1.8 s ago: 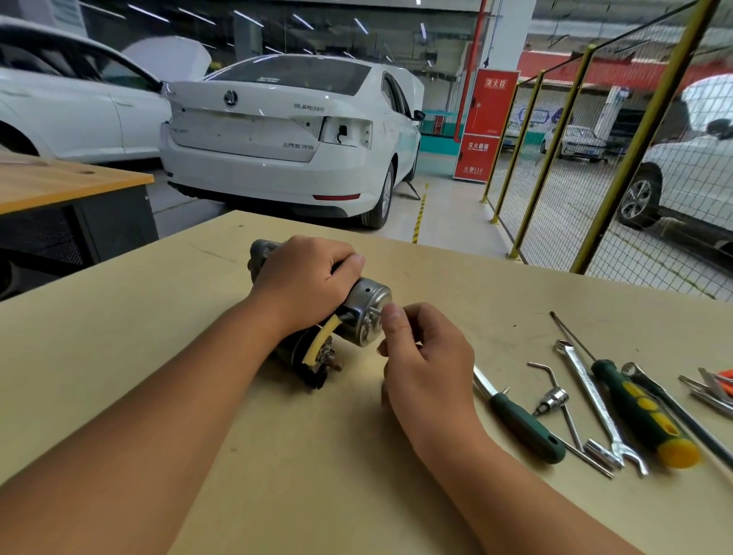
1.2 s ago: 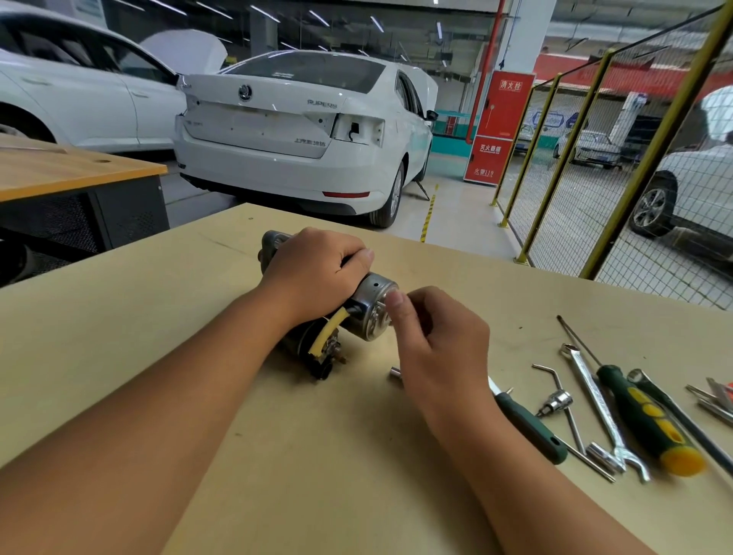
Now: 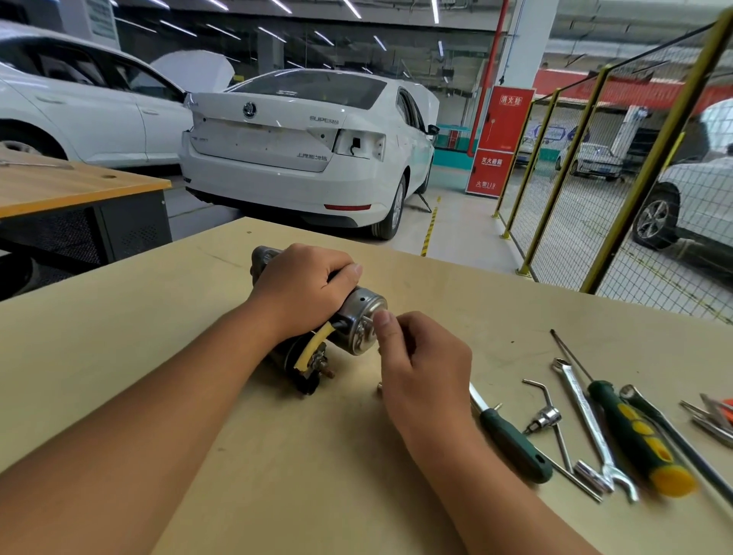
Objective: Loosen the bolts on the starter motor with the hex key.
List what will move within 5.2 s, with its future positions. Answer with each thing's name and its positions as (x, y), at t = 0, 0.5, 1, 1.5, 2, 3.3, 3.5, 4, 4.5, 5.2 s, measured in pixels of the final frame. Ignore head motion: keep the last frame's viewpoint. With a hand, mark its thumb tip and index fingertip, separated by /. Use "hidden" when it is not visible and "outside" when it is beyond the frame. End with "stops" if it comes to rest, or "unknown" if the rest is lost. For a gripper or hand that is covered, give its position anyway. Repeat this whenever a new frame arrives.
right hand: (382, 309)/(379, 344) (381, 313)/(381, 352) (372, 320)/(372, 330) (379, 321)/(380, 339) (365, 322)/(371, 334) (380, 322)/(377, 334) (363, 320)/(379, 317) (375, 310)/(381, 340) (382, 309)/(388, 348) (378, 321)/(385, 346)

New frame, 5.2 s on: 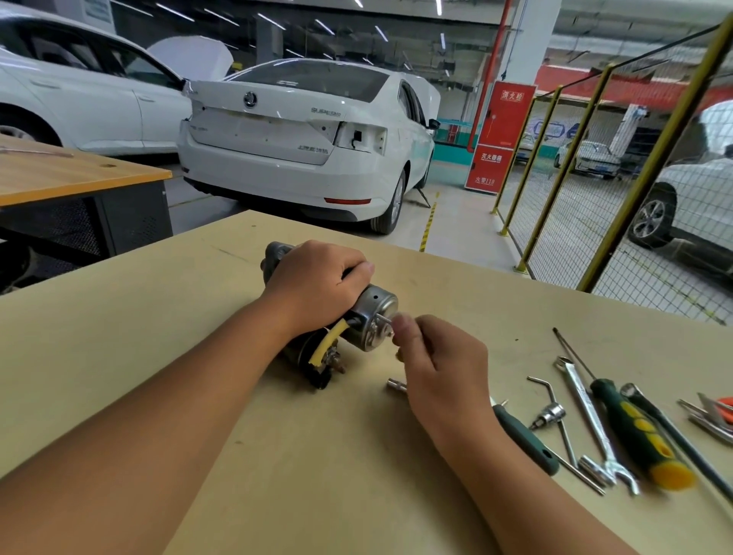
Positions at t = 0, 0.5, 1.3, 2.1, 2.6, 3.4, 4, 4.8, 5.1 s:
right hand: (391, 319)/(397, 343) (380, 330)/(391, 324) (376, 334)/(384, 319) (394, 317)/(399, 338) (386, 326)/(389, 335) (378, 332)/(390, 325) stops

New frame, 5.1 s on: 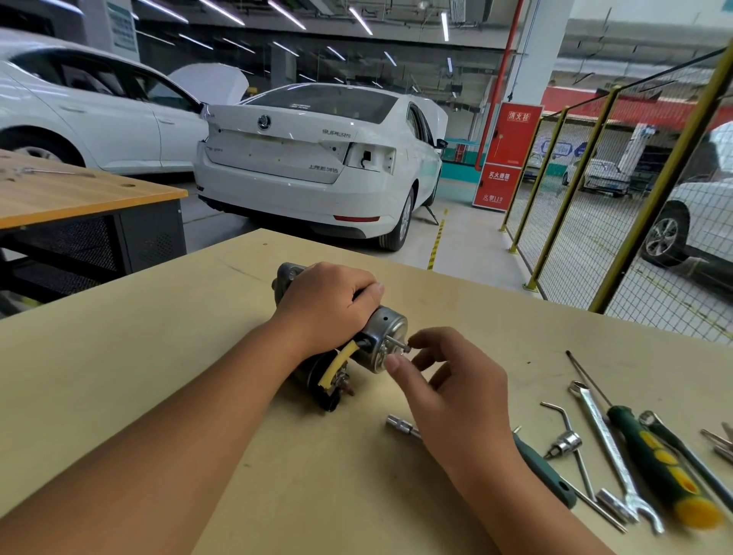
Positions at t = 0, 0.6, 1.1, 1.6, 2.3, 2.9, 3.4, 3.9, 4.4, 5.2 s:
right hand: (392, 355)/(403, 352) (404, 341)/(403, 368) (391, 354)/(401, 350) (400, 348)/(403, 360) (385, 355)/(402, 338) (406, 342)/(409, 373) (390, 350)/(401, 351) (402, 344)/(402, 361) (390, 352)/(405, 338) (398, 353)/(405, 345)

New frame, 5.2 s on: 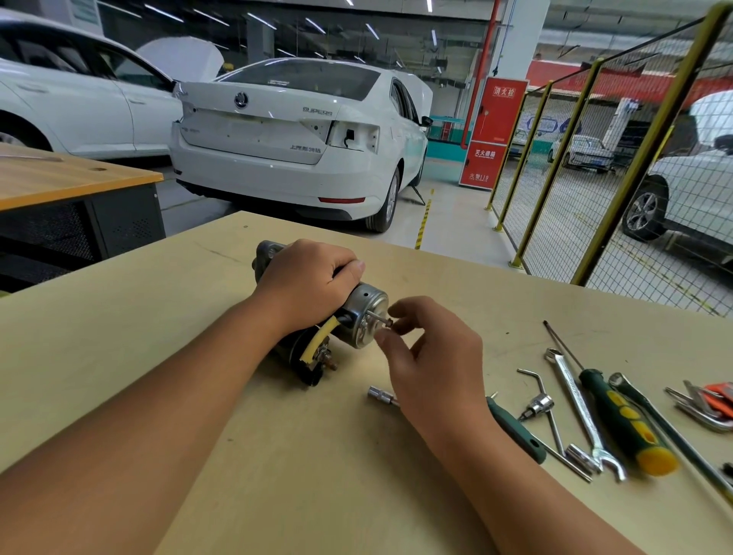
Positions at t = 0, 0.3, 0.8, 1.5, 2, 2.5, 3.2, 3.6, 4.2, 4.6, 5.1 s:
right hand: (378, 327)/(385, 318) (373, 332)/(383, 319) (381, 331)/(383, 324) (365, 336)/(391, 309) (380, 320)/(387, 339) (368, 324)/(379, 329) (369, 338)/(388, 311) (375, 323)/(386, 339) (378, 323)/(385, 336) (367, 346)/(384, 318) (377, 326)/(389, 308)

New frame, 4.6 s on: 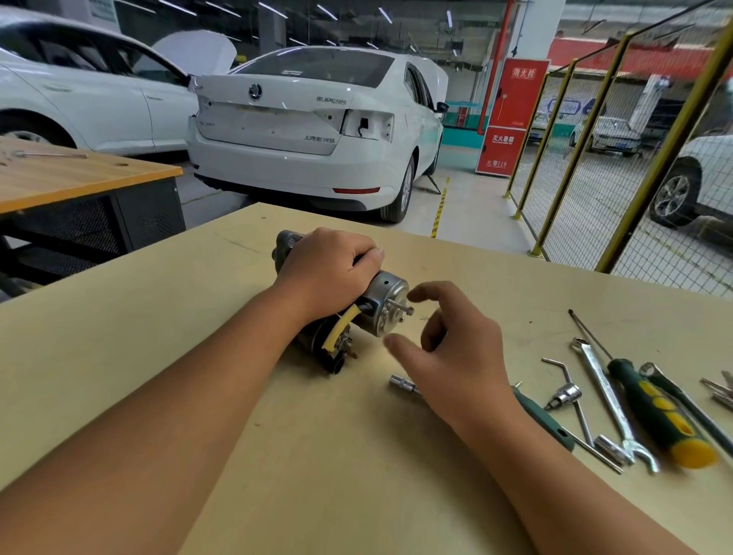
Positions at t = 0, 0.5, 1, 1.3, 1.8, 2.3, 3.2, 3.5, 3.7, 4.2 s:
right hand: (388, 334)/(406, 306) (398, 315)/(411, 296) (394, 312)/(400, 319) (393, 313)/(400, 318) (386, 324)/(405, 300) (388, 321)/(402, 296) (386, 323)/(405, 296) (384, 322)/(404, 303) (398, 314)/(412, 326) (390, 312)/(400, 316)

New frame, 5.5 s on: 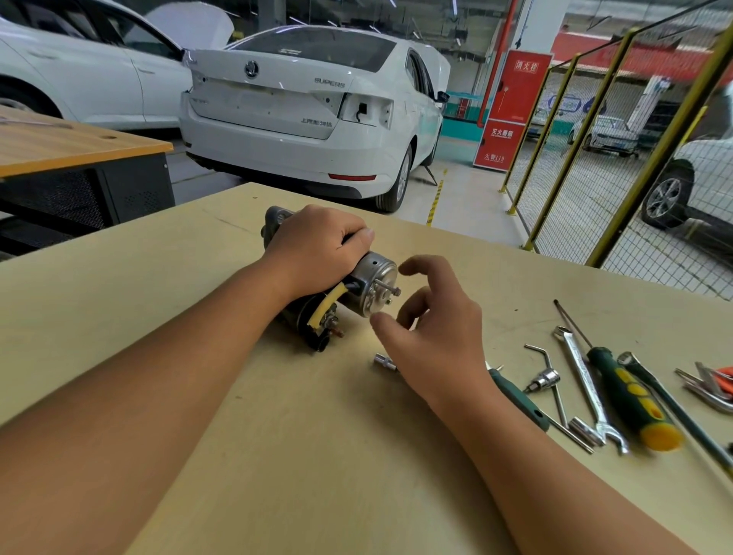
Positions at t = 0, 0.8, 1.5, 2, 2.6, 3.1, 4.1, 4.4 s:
right hand: (375, 311)/(394, 276) (384, 296)/(395, 292) (371, 300)/(392, 275) (381, 305)/(395, 283) (379, 308)/(399, 279) (385, 298)/(395, 293) (373, 293)/(391, 287) (372, 303)/(397, 281)

